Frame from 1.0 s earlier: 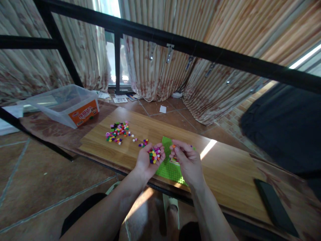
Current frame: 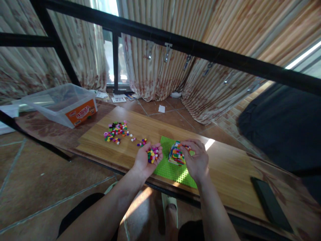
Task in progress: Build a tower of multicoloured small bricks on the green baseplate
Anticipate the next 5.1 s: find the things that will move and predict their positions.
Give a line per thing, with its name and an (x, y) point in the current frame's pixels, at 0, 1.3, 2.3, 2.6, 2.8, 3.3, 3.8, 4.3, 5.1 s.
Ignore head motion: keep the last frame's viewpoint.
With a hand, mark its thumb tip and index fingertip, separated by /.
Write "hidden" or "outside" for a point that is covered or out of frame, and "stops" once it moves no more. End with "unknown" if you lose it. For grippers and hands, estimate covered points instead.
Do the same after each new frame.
left hand: (152, 144)/(158, 145) (157, 148)/(160, 148) (155, 148)/(160, 148) (155, 148)/(160, 148) (155, 148)/(160, 149) (156, 147)/(161, 149) (156, 148)/(160, 149) (154, 146)/(160, 147) (154, 143)/(164, 141)
right hand: (183, 147)/(181, 145) (179, 146)/(178, 146) (180, 146)/(176, 146) (180, 146)/(176, 146) (180, 146)/(176, 146) (179, 146)/(175, 147) (179, 146)/(175, 147) (185, 146)/(182, 143) (166, 152)/(164, 148)

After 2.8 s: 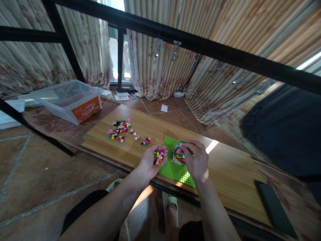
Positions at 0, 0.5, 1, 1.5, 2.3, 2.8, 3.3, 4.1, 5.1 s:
small white brick: hidden hidden hidden hidden (169, 148) (170, 149) (172, 148) (188, 143) (185, 148)
left hand: (159, 147)/(164, 148) (160, 146)/(165, 148) (160, 147)/(165, 148) (158, 145)/(164, 146) (159, 142)/(168, 140) (159, 143)/(169, 141) (160, 143)/(169, 141) (158, 143)/(166, 143) (158, 143)/(166, 144)
right hand: (185, 146)/(181, 146) (184, 146)/(179, 147) (183, 146)/(179, 147) (190, 146)/(186, 143) (170, 151)/(168, 147) (172, 151)/(169, 148) (174, 150)/(172, 148) (190, 145)/(188, 142) (186, 147)/(185, 146)

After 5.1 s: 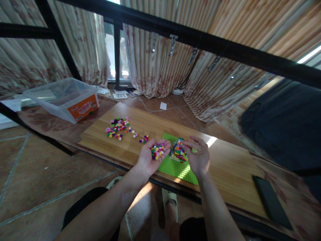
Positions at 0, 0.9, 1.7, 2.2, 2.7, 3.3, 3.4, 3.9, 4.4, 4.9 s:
handful of small multicoloured bricks: (158, 151) (157, 150) (157, 151) (158, 151) (158, 151) (159, 151) (159, 151) (161, 152) (160, 154) (162, 158)
left hand: (155, 140)/(164, 141) (155, 140)/(163, 141) (155, 140)/(163, 141) (155, 141)/(163, 141) (155, 141)/(163, 141) (156, 140)/(165, 140) (157, 140)/(166, 139) (159, 140)/(168, 140) (162, 145)/(165, 148) (168, 146)/(167, 153)

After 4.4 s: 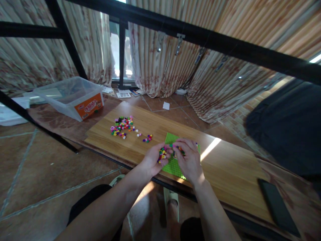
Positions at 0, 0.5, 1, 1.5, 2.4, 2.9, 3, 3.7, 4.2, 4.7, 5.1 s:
small pink brick: (173, 146) (172, 146) (188, 142) (198, 143) (195, 141) (188, 144) (188, 144) (187, 145) hidden hidden hidden
left hand: (166, 144)/(169, 148) (173, 146)/(171, 153) (172, 147)/(171, 150) (168, 146)/(170, 150) (169, 147)/(171, 150) (169, 146)/(170, 150) (169, 146)/(171, 150) (168, 146)/(170, 150) (169, 148)/(172, 152) stops
right hand: (176, 147)/(172, 146) (174, 148)/(172, 147) (190, 143)/(188, 142) (201, 140)/(201, 138) (197, 142)/(195, 139) (191, 145)/(187, 144) (190, 145)/(187, 145) (189, 144)/(189, 144) (188, 144)/(187, 144) (188, 144)/(190, 143) (198, 141)/(199, 141)

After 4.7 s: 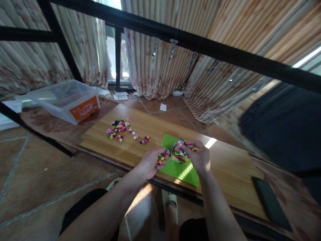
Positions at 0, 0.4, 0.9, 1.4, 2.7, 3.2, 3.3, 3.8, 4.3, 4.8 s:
small green brick: hidden hidden (170, 148) (172, 150) (178, 147) (187, 145) (185, 146) hidden hidden hidden
left hand: (166, 149)/(169, 154) (167, 149)/(170, 154) (172, 150)/(171, 154) (173, 151)/(171, 156) (172, 151)/(174, 154) (167, 149)/(171, 152) stops
right hand: (184, 145)/(186, 144) (194, 142)/(194, 142) (172, 151)/(170, 148) (174, 151)/(171, 149) (182, 148)/(179, 146) (189, 147)/(185, 146) (188, 147)/(185, 146) (187, 147)/(185, 145) (189, 143)/(192, 139) (186, 143)/(186, 140)

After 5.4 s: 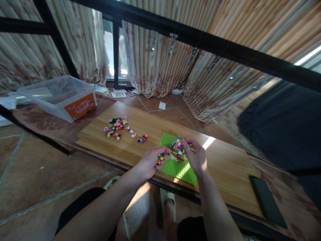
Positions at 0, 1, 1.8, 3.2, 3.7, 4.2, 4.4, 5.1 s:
handful of small multicoloured bricks: (160, 159) (155, 149) stops
small plastic brick: hidden (163, 150) (170, 149) (189, 144) hidden hidden hidden hidden
left hand: (167, 149)/(170, 152) (154, 139)/(161, 136) (157, 139)/(163, 137) (156, 139)/(162, 138) (156, 140)/(162, 138) (157, 140)/(162, 139) (156, 140)/(162, 138) (156, 139)/(166, 138)
right hand: (184, 142)/(184, 140) (167, 152)/(163, 149) (174, 148)/(170, 147) (191, 145)/(190, 143) (188, 143)/(189, 141) (186, 143)/(187, 141) (188, 142)/(189, 141) (165, 152)/(162, 148)

